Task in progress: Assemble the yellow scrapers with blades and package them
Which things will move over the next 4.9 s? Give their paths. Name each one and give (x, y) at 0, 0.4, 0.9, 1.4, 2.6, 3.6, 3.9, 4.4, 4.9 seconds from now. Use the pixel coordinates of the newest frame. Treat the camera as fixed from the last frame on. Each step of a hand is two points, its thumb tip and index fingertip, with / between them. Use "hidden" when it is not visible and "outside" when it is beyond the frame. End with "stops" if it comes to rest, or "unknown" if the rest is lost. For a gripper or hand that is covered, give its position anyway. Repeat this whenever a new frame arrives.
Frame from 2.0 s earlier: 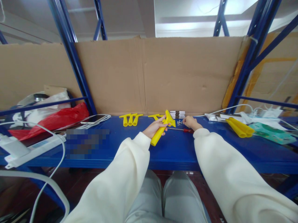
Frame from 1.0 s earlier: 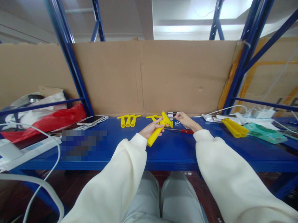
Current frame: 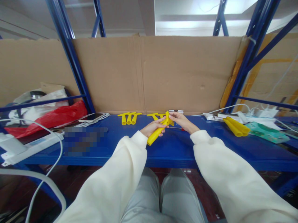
red-handled screwdriver: (178, 128) (178, 128) (178, 128) (180, 128) (180, 119) (181, 118) (181, 117) (181, 118) (181, 120)
left hand: (167, 126)/(166, 115) (168, 126)/(168, 115) (167, 124)/(166, 113) (162, 121)/(158, 111) (159, 121)/(155, 112) (158, 122)/(157, 113) (159, 122)/(155, 113) (158, 123)/(156, 114) (158, 125)/(155, 116)
right hand: (167, 116)/(167, 115) (167, 117)/(168, 116) (171, 111)/(170, 110) (183, 133)/(185, 131) (185, 122)/(186, 123) (187, 120)/(185, 120) (187, 119)/(186, 119) (188, 120)/(186, 119) (186, 123)/(186, 121)

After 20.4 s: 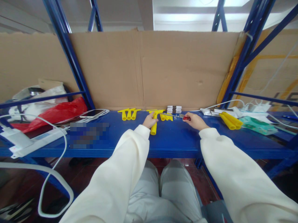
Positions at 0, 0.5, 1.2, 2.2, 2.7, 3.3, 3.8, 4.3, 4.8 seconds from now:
yellow scraper: (155, 123) (157, 123) (159, 122) (159, 122) (159, 122) (159, 122) (159, 122) (156, 117) (148, 114)
red-handled screwdriver: (179, 116) (178, 120) stops
black and white packaging sleeve: hidden hidden hidden hidden (173, 108) (178, 97) (172, 103) (169, 106) (165, 111)
left hand: (159, 120)/(154, 111) (163, 120)/(155, 112) (163, 121)/(157, 112) (156, 119)/(159, 116) (156, 119)/(160, 116) (155, 117)/(158, 116) (160, 121)/(159, 120) (156, 114)/(156, 115) (146, 111)/(146, 110)
right hand: (184, 119)/(184, 119) (184, 122)/(184, 122) (184, 122)/(182, 122) (178, 107)/(181, 105) (176, 107)/(179, 107) (182, 99)/(186, 99) (175, 109)/(177, 107) (175, 109)/(176, 109) (171, 111)/(173, 111)

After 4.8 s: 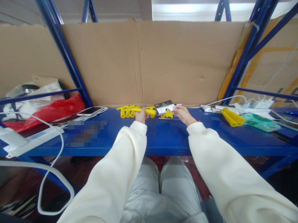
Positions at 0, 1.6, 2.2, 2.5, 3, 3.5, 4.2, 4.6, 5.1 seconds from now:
yellow scraper: (147, 111) (160, 114) (164, 116) (164, 116) (164, 116) (166, 119) (166, 121) (168, 123) (170, 120)
black and white packaging sleeve: (164, 108) (158, 109) (160, 107) (160, 107) (160, 107) (160, 108) (157, 111) (158, 112) (164, 107)
left hand: (145, 108)/(145, 108) (156, 107)/(155, 107) (158, 110)/(158, 109) (156, 109)/(157, 107) (149, 100)/(156, 104) (155, 108)/(149, 102) (152, 110)/(146, 104) (154, 111)/(154, 107) (159, 109)/(152, 103)
right hand: (171, 107)/(173, 108) (165, 109)/(169, 110) (167, 109)/(169, 109) (166, 109)/(169, 109) (167, 108)/(170, 109) (166, 108)/(169, 109) (161, 118)/(164, 110) (161, 120)/(161, 115) (164, 116)/(160, 111)

